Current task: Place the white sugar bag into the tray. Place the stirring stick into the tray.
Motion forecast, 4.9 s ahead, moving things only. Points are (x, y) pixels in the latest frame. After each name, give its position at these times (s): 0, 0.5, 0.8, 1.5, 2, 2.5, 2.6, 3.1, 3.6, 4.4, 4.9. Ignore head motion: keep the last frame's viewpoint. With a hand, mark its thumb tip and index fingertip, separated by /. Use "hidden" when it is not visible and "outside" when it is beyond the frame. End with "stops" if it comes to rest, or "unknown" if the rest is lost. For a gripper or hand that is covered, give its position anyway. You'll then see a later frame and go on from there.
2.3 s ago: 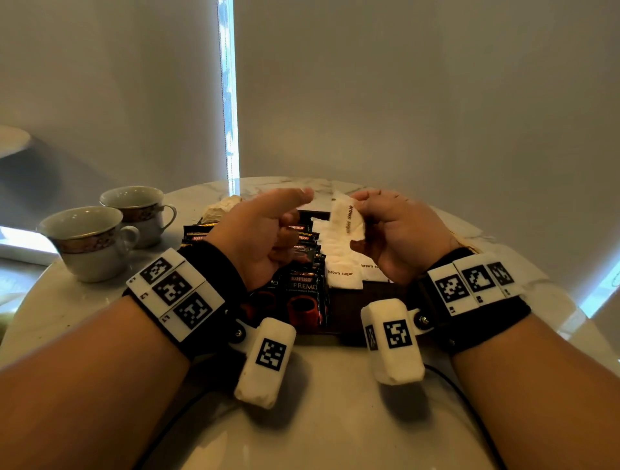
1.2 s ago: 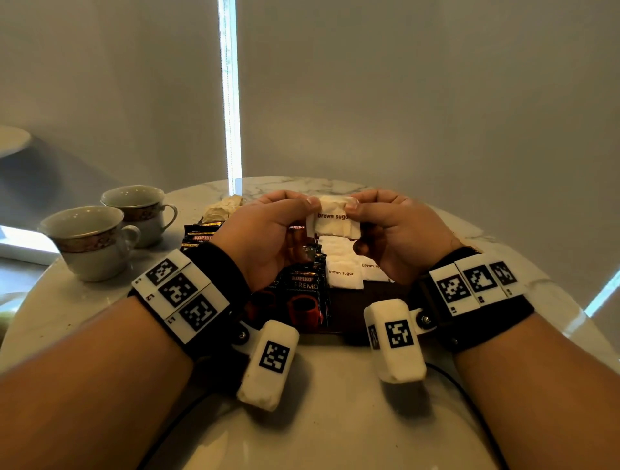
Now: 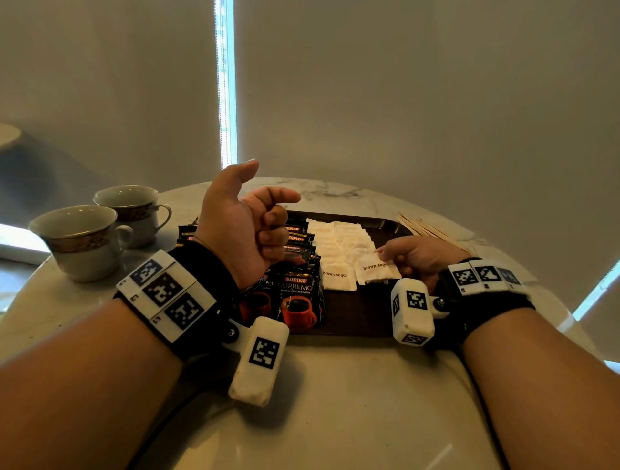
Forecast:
bundle of wooden stirring sticks: (429, 232) (429, 232) (429, 232) (429, 232) (429, 232) (429, 232) (429, 232) (429, 232) (429, 232) (429, 232) (443, 227)
left hand: (255, 167)/(298, 197) (256, 170)/(298, 200) (256, 170)/(298, 201) (257, 170)/(299, 201) (255, 169)/(297, 199) (257, 172)/(292, 200) (256, 171)/(291, 199) (254, 170)/(289, 197) (254, 170)/(289, 195) (231, 160)/(266, 181) (234, 158)/(269, 180)
right hand: (380, 259)/(374, 260) (377, 263)/(371, 262) (375, 266)/(371, 265) (375, 256)/(381, 261) (379, 223)/(375, 238) (414, 236)/(404, 239) (415, 235)/(402, 245) (413, 234)/(397, 228) (417, 215)/(410, 226) (394, 246)/(428, 239) (419, 229)/(443, 224)

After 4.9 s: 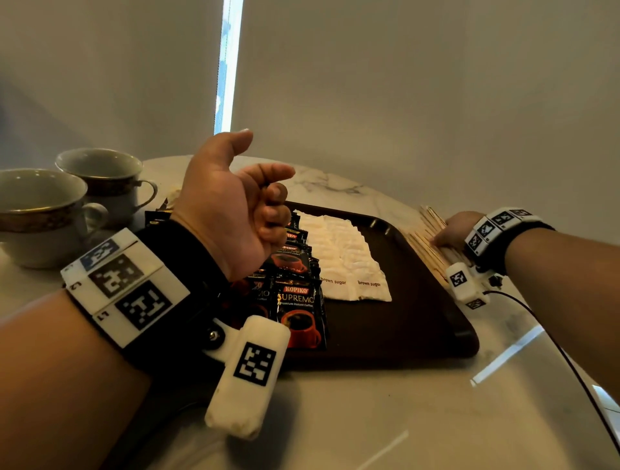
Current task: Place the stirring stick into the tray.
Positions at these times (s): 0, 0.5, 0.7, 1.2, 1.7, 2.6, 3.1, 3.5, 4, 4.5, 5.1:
bundle of wooden stirring sticks: (445, 239) (459, 206) (431, 176) (316, 205) (302, 198) (298, 201) (241, 178) (226, 170) (257, 189) (285, 186) (267, 176)
single wooden stirring stick: hidden hidden hidden hidden hidden hidden (345, 445) (326, 451) (388, 196) (338, 219) hidden
left hand: (250, 139)/(290, 173) (256, 144)/(296, 175) (287, 155)/(302, 182) (355, 182)/(366, 204) (336, 184)/(347, 196) (326, 176)/(332, 192) (262, 132)/(258, 160) (245, 127)/(237, 149) (266, 129)/(276, 160) (329, 144)/(330, 174) (288, 121)/(296, 154)
right hand: (426, 241)/(449, 238) (445, 200)/(450, 202) (426, 160)/(419, 160) (312, 209)/(297, 199) (300, 212)/(273, 173) (327, 222)/(348, 161) (344, 255)/(340, 248) (350, 448)/(344, 431) (392, 202)/(385, 209) (343, 229)/(339, 226) (358, 212)/(336, 238)

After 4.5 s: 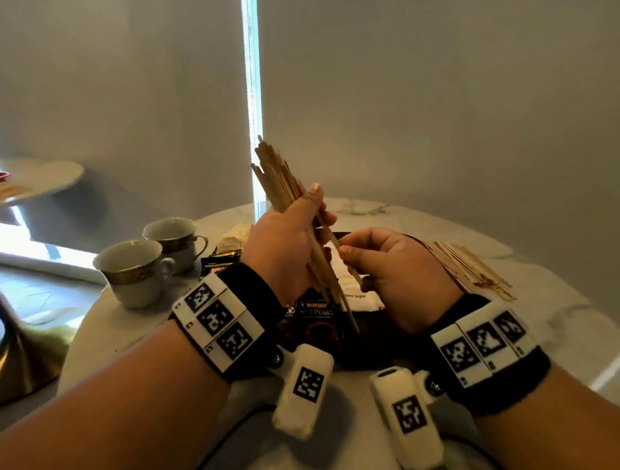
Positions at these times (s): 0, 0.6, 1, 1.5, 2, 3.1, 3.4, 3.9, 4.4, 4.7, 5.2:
bundle of wooden stirring sticks: (301, 221) (287, 217) (287, 226) (296, 227) (297, 214) (386, 254) (390, 248) (385, 281) (371, 288) (370, 295) (355, 261)
left hand: (318, 187)/(326, 208) (286, 176)/(295, 199) (294, 186)/(302, 208) (307, 191)/(312, 213) (316, 183)/(322, 208) (417, 305)/(400, 296) (403, 276)/(408, 264) (413, 307)/(403, 291) (408, 309)/(397, 292) (406, 316)/(393, 301) (398, 259)/(387, 259)
right hand: (342, 249)/(338, 248) (349, 234)/(338, 257) (345, 256)/(340, 265) (341, 268)/(338, 264) (411, 201)/(342, 245) (358, 232)/(348, 242) (363, 205)/(354, 234) (531, 130)/(418, 149) (465, 199)/(357, 184) (449, 213)/(345, 197) (472, 152)/(381, 185)

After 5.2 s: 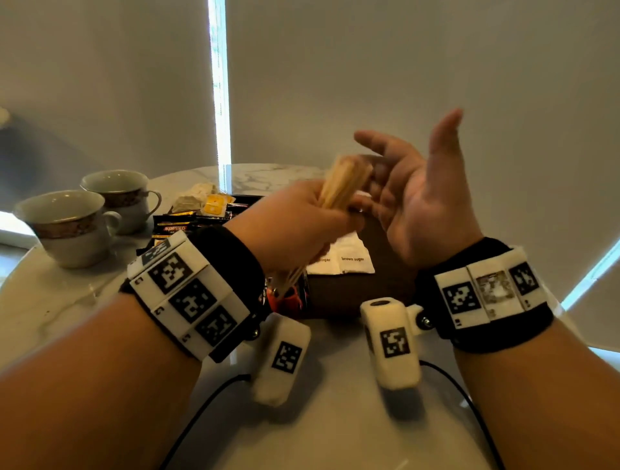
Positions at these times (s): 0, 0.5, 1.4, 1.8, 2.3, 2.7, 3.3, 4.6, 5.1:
bundle of wooden stirring sticks: (320, 218) (287, 167) (316, 184) (335, 246) (334, 247) (332, 242) (333, 255) (293, 170) (326, 210)
left hand: (363, 216)/(352, 215) (320, 144)/(309, 161) (348, 193)/(331, 197) (363, 266)/(360, 245) (361, 265)/(356, 251) (363, 262)/(354, 249) (365, 278)/(352, 269) (327, 151)/(316, 170) (354, 226)/(349, 216)
right hand: (444, 98)/(350, 140) (391, 141)/(295, 201) (424, 116)/(338, 168) (418, 144)/(341, 122) (426, 146)/(320, 133) (424, 146)/(297, 160) (327, 176)/(305, 190) (397, 149)/(300, 192) (485, 103)/(391, 101)

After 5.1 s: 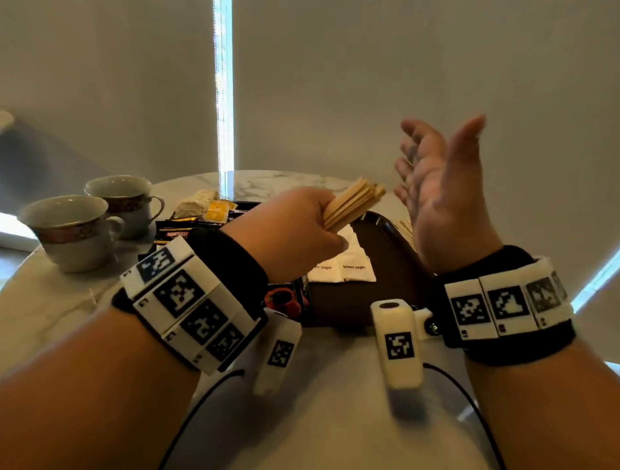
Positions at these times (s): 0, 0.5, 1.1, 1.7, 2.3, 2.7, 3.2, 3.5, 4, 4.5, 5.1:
bundle of wooden stirring sticks: (329, 219) (339, 247) (289, 163) (281, 167) (298, 172) (333, 229) (324, 196) (299, 185) (315, 205) (407, 227) (377, 232)
left hand: (357, 235)/(352, 225) (354, 258)/(357, 249) (332, 155)/(318, 164) (311, 141)/(299, 160) (332, 168)/(319, 173) (350, 251)/(350, 243) (356, 211)/(347, 208) (323, 155)/(328, 193) (343, 172)/(343, 207) (264, 139)/(296, 178) (255, 142)/(291, 178)
right hand: (489, 118)/(395, 113) (442, 155)/(346, 128) (432, 147)/(347, 184) (413, 151)/(298, 192) (430, 142)/(338, 178) (428, 155)/(358, 123) (440, 122)/(374, 154) (304, 221)/(309, 207) (308, 233)/(314, 216) (389, 231)/(396, 225) (362, 245)/(379, 238)

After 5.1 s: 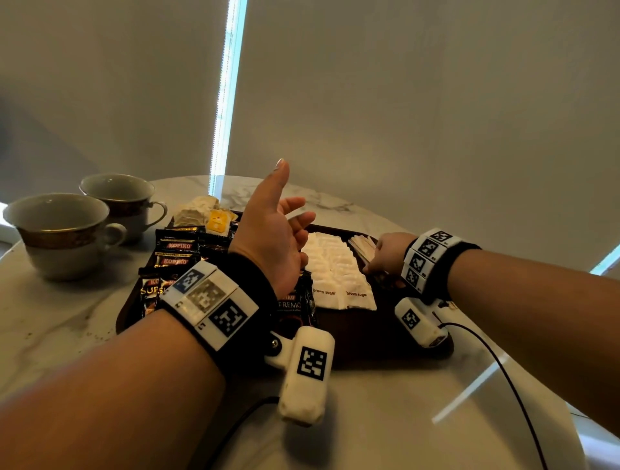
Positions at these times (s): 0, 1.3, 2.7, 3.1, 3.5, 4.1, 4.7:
bundle of wooden stirring sticks: hidden (410, 265) (429, 265) (434, 233) (347, 246) (312, 221) (294, 208)
left hand: (285, 165)/(310, 202) (281, 165)/(310, 202) (279, 166)/(313, 203) (318, 188)/(319, 211) (374, 220)/(367, 226) (319, 185)/(322, 199) (305, 180)/(301, 188)
right hand: (362, 270)/(378, 265) (404, 274)/(428, 269) (422, 279)/(435, 279) (426, 240)/(422, 237) (332, 268)/(316, 258) (326, 263)/(317, 241) (313, 282)/(303, 263)

